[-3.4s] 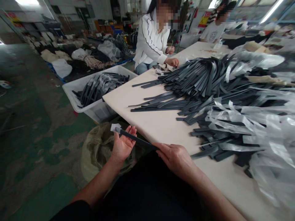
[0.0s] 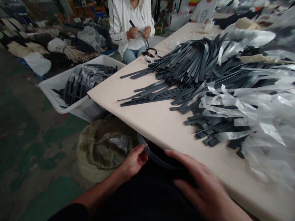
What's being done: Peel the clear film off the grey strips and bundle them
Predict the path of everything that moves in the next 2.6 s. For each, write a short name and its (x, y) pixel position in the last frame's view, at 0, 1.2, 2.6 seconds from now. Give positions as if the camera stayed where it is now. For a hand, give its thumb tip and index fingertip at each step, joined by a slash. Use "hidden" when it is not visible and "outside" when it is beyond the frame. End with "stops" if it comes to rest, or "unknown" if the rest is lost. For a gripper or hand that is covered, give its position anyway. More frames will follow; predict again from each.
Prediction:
grey strip: (161, 163) (154, 152) (140, 157)
clear film sleeve: (142, 142) (142, 141) (135, 152)
left hand: (144, 145)/(144, 145) (147, 141)/(147, 143) (121, 136)/(127, 136)

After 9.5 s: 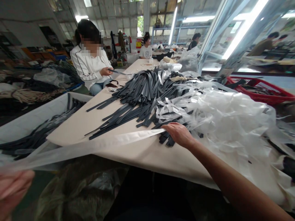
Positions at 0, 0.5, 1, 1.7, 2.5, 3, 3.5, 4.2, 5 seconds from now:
grey strip: hidden hidden hidden (139, 151) (138, 146) (117, 124) (138, 188) (137, 181) (136, 179)
clear film sleeve: (90, 147) hidden hidden (79, 164) (76, 167) (43, 171) (87, 167) (103, 164) (116, 170)
right hand: (166, 129)/(162, 129) (152, 114)/(147, 113) (141, 109)/(139, 110) (113, 170)/(103, 161) (121, 158)/(114, 152) (125, 120)/(127, 124) (149, 197)/(155, 207) (135, 183)/(141, 191) (148, 199)/(140, 186)

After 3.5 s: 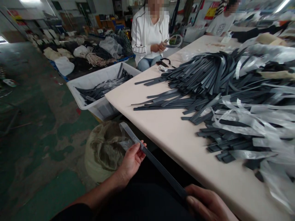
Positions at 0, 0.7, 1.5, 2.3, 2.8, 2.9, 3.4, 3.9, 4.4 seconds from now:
grey strip: (171, 178) (168, 169) (168, 168) (152, 176) (136, 178) (142, 182) (173, 192) (179, 190) (188, 190)
clear film sleeve: (129, 132) (140, 136) (148, 146) (146, 164) (127, 168) (137, 177) (170, 190) (177, 191) (187, 193)
left hand: (139, 143)/(140, 142) (158, 156)/(159, 155) (149, 148)/(152, 147) (134, 143)/(141, 143) (111, 129)/(113, 126) (128, 134)/(131, 130) (174, 167)/(176, 168) (195, 168)/(194, 166) (195, 183)/(195, 175)
right hand: (184, 196)/(183, 206) (166, 171)/(168, 180) (180, 195)/(174, 179) (166, 182)/(160, 184) (178, 175)/(169, 175) (181, 167)/(170, 165) (218, 155)/(203, 148) (208, 157)/(193, 148) (226, 159)/(218, 155)

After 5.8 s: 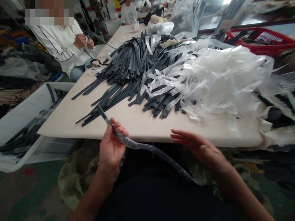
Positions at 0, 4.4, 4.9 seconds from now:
right hand: (202, 147)/(182, 136) (230, 118)/(235, 121) (238, 111)/(236, 121)

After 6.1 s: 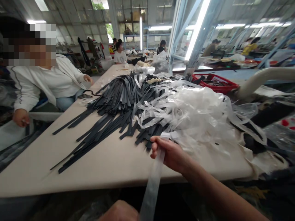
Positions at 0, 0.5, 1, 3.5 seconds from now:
clear film sleeve: (156, 172) hidden hidden (98, 195)
right hand: (157, 139)/(152, 141) (147, 109)/(143, 112) (129, 124)/(129, 128) (159, 220)/outside

